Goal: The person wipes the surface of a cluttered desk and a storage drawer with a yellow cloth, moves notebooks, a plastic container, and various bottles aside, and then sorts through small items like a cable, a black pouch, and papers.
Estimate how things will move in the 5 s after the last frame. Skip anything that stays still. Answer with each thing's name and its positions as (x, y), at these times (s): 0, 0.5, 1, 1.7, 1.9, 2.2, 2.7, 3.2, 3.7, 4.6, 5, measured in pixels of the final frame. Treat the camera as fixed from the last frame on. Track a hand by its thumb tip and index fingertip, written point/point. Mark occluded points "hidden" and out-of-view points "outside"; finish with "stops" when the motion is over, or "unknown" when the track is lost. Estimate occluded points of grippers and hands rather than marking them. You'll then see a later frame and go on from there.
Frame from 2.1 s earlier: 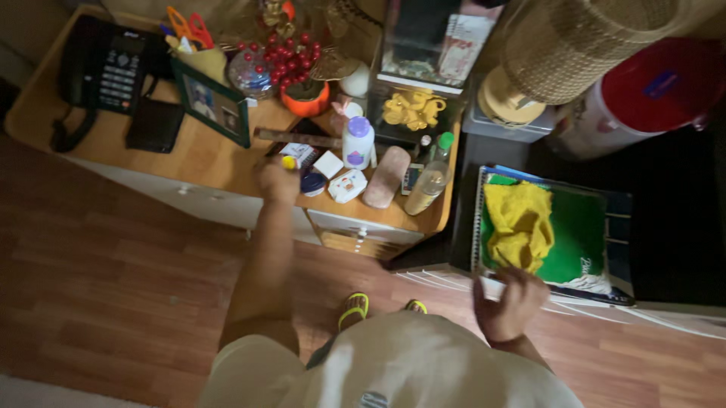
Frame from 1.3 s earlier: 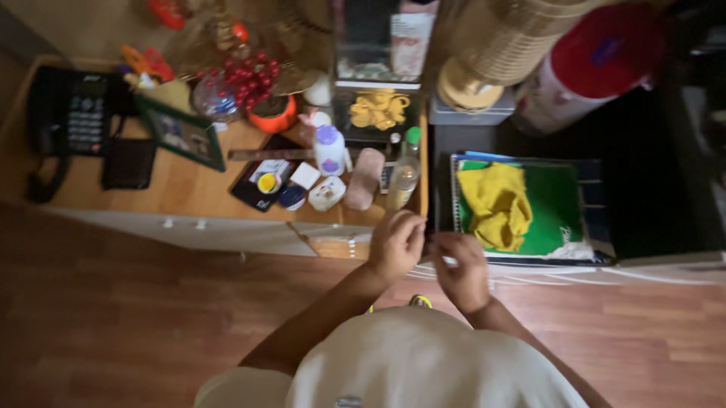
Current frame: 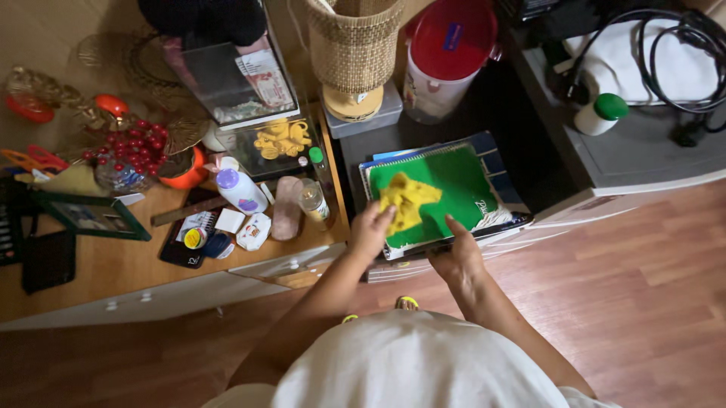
yellow cloth: (406, 201) (401, 204) (381, 225) (376, 263) (377, 267) (380, 276) (448, 221) (437, 219) stops
stack of notebooks with green cover: (440, 197) (445, 193) (441, 172) (442, 201) (439, 201) (444, 207) (448, 215) (453, 215) (438, 214) (424, 214) (424, 212)
small metal nail clipper: hidden hidden hidden (438, 147) (438, 147) (438, 147) (438, 147) (424, 139) (408, 211) hidden hidden
left hand: (393, 209)/(394, 208) (389, 207)/(389, 200) (369, 237)/(363, 223) (381, 232)/(390, 237) (380, 237)/(388, 243) (389, 252)/(390, 254) (446, 189)/(440, 168) (434, 149)/(437, 149) (399, 221)/(397, 214) (271, 223)/(267, 218) (271, 226)/(270, 215)
right hand: (449, 216)/(441, 214) (441, 211)/(437, 206) (461, 182)/(457, 178) (448, 218)/(442, 220) (447, 225)/(440, 223) (453, 224)/(446, 220) (477, 231)/(448, 219) (459, 230)/(441, 227) (450, 230)/(441, 229) (416, 235)/(429, 251) (424, 238)/(427, 248)

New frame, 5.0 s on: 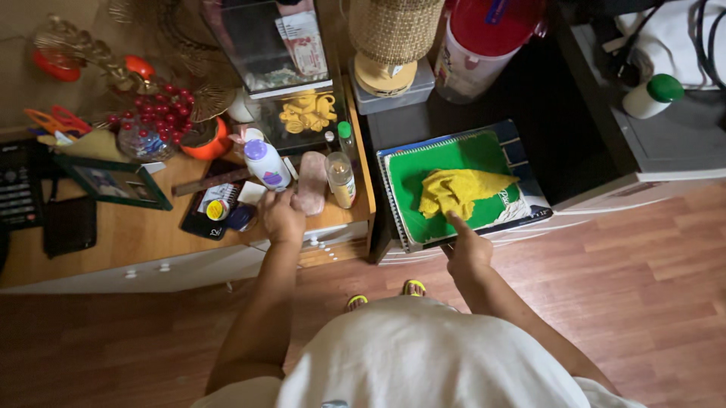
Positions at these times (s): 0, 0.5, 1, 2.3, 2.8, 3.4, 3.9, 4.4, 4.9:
yellow cloth: (457, 192) (475, 196) (410, 166) (397, 127) (478, 134) (494, 126) (502, 142) (417, 131) (404, 209)
stack of notebooks with green cover: (456, 186) (467, 191) (483, 204) (578, 245) (581, 239) (582, 241) (580, 239) (580, 225) (503, 194)
left hand: (294, 200)/(293, 189) (455, 219)/(456, 188) (413, 165)/(398, 166) (442, 137)/(420, 113) (511, 149)/(516, 116) (519, 146)/(519, 115) (519, 176)/(524, 155) (450, 149)/(434, 123) (414, 236)/(416, 224)
right hand: (452, 214)/(455, 224) (459, 221)/(450, 220) (488, 226)/(496, 216) (599, 269)/(621, 256) (610, 277)/(644, 251) (617, 285)/(653, 261) (615, 279)/(651, 252) (610, 250)/(636, 235) (533, 206)/(542, 188)

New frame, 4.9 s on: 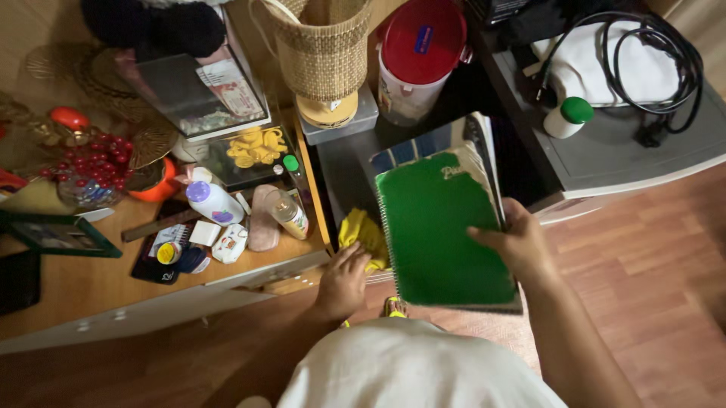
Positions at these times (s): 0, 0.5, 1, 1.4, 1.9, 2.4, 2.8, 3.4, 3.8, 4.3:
yellow cloth: (362, 236) (363, 259) (344, 184) (347, 165) (346, 161) (343, 156) (374, 151) (406, 112) (416, 110) (404, 117)
clear plastic container: (414, 84) (414, 84) (414, 84) (414, 84) (419, 83) (440, 70) (478, 69) (549, 119) (552, 124) (541, 126)
red container lid: (422, 40) (422, 40) (422, 40) (422, 40) (430, 41) (462, 20) (513, 5) (626, 52) (633, 61) (614, 67)
left hand: (364, 269)/(365, 256) (350, 257)/(348, 252) (358, 198)/(341, 176) (353, 184)/(343, 155) (353, 181)/(347, 156) (344, 170)/(340, 152) (406, 149)/(405, 126) (436, 120)/(427, 97) (433, 122)/(439, 101) (425, 113)/(417, 103)
right hand: (474, 234)/(483, 215) (476, 220)/(485, 208) (450, 203)/(473, 184) (419, 121)/(440, 70) (425, 98)/(426, 90) (449, 92)/(458, 87) (499, 93)/(511, 90) (584, 164)/(596, 153) (589, 183)/(609, 165) (587, 186)/(608, 162)

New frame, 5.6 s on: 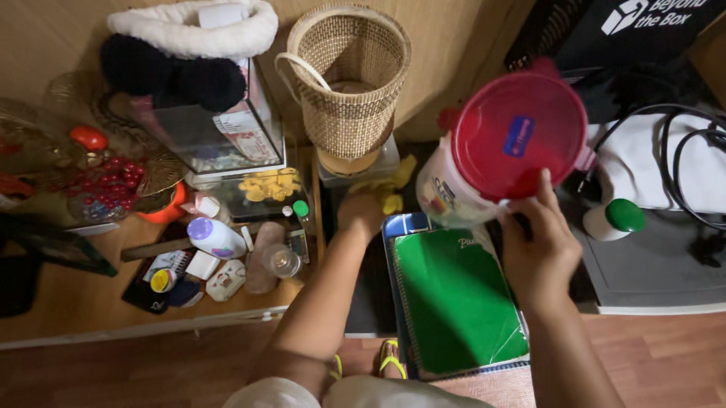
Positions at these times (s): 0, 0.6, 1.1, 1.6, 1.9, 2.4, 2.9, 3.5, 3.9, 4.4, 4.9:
yellow cloth: (386, 189) (358, 204) (360, 204) (358, 204) (359, 202) (358, 204) (360, 201) (423, 237) (417, 255) stops
clear plastic container: (479, 172) (444, 151) (437, 147) (437, 146) (437, 146) (437, 146) (437, 146) (437, 146) (436, 144) (446, 143) (443, 148)
red container lid: (518, 136) (460, 114) (451, 107) (448, 107) (449, 106) (467, 86) (455, 103) (454, 117) (446, 107) (483, 68) (481, 85)
left hand: (382, 200)/(377, 196) (360, 227)/(355, 206) (362, 231)/(357, 207) (360, 228)/(356, 209) (359, 230)/(355, 213) (358, 231)/(356, 203) (359, 228)/(354, 213) (413, 217)/(411, 192) (427, 168)/(441, 113) (450, 90)/(453, 69) (441, 112)/(447, 94)
right hand: (506, 211)/(516, 208) (459, 173)/(460, 168) (454, 163)/(459, 154) (479, 125)/(485, 130) (486, 118)/(489, 127) (504, 107)/(503, 114) (483, 127)/(485, 136) (488, 140)/(488, 151) (479, 122)/(479, 132) (460, 144)/(491, 131) (466, 141)/(475, 130)

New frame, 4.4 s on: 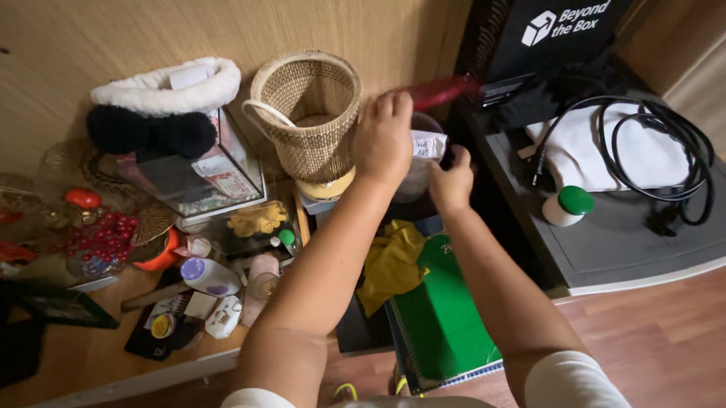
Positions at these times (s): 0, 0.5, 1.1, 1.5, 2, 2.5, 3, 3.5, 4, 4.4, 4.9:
yellow cloth: (391, 265) (391, 265) (391, 265) (391, 265) (391, 265) (403, 261) (351, 243) (341, 256) (336, 261) (336, 256) (350, 294)
red container lid: (425, 94) (425, 109) (410, 132) (411, 139) (408, 129) stops
left hand: (403, 116)/(402, 98) (398, 136)/(399, 119) (387, 170)/(411, 146) (389, 188)/(411, 157) (386, 221)/(388, 187) (417, 279)/(412, 252) (338, 240)/(331, 224) (353, 297)/(354, 267) (357, 255)/(333, 233) (349, 238)/(329, 225) (352, 294)/(340, 268)
right hand: (430, 162)/(456, 146) (434, 158)/(441, 147) (445, 162)/(454, 151) (442, 170)/(462, 164) (432, 170)/(425, 181) (440, 163)/(433, 172) (409, 268)/(416, 255) (374, 317)/(393, 273) (379, 320)/(395, 276) (379, 319)/(395, 276) (366, 269)/(386, 248)

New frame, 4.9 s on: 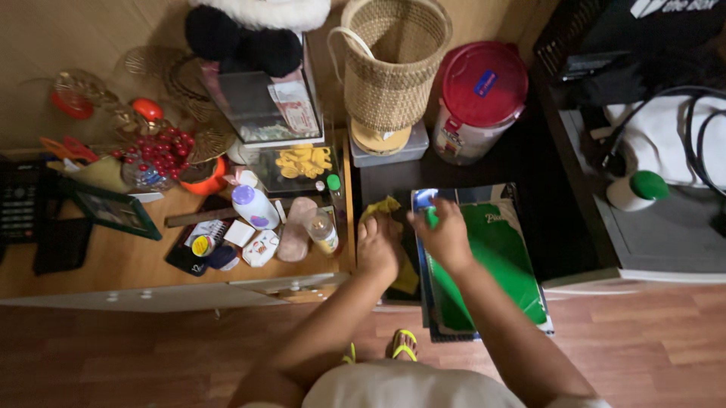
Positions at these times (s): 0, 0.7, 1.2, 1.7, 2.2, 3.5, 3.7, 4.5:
yellow cloth: (388, 238) (380, 200) (384, 200) (384, 200) (378, 209) (378, 262) stops
stack of notebooks with green cover: (481, 262) (481, 262) (481, 262) (481, 262) (481, 262) (464, 260) (464, 257) (460, 274)
left hand: (389, 239)/(381, 213) (386, 182)/(360, 165) (386, 184)/(346, 160) (384, 189)/(351, 150) (384, 202)/(378, 173) (395, 264)/(395, 236) (395, 264)/(395, 237) (392, 260)/(391, 232)
right hand: (412, 216)/(432, 199) (405, 165)/(431, 147) (403, 162)/(424, 143) (407, 166)/(430, 149) (410, 237)/(426, 197) (465, 306)/(513, 329) (459, 300)/(458, 300) (466, 318)/(460, 307)

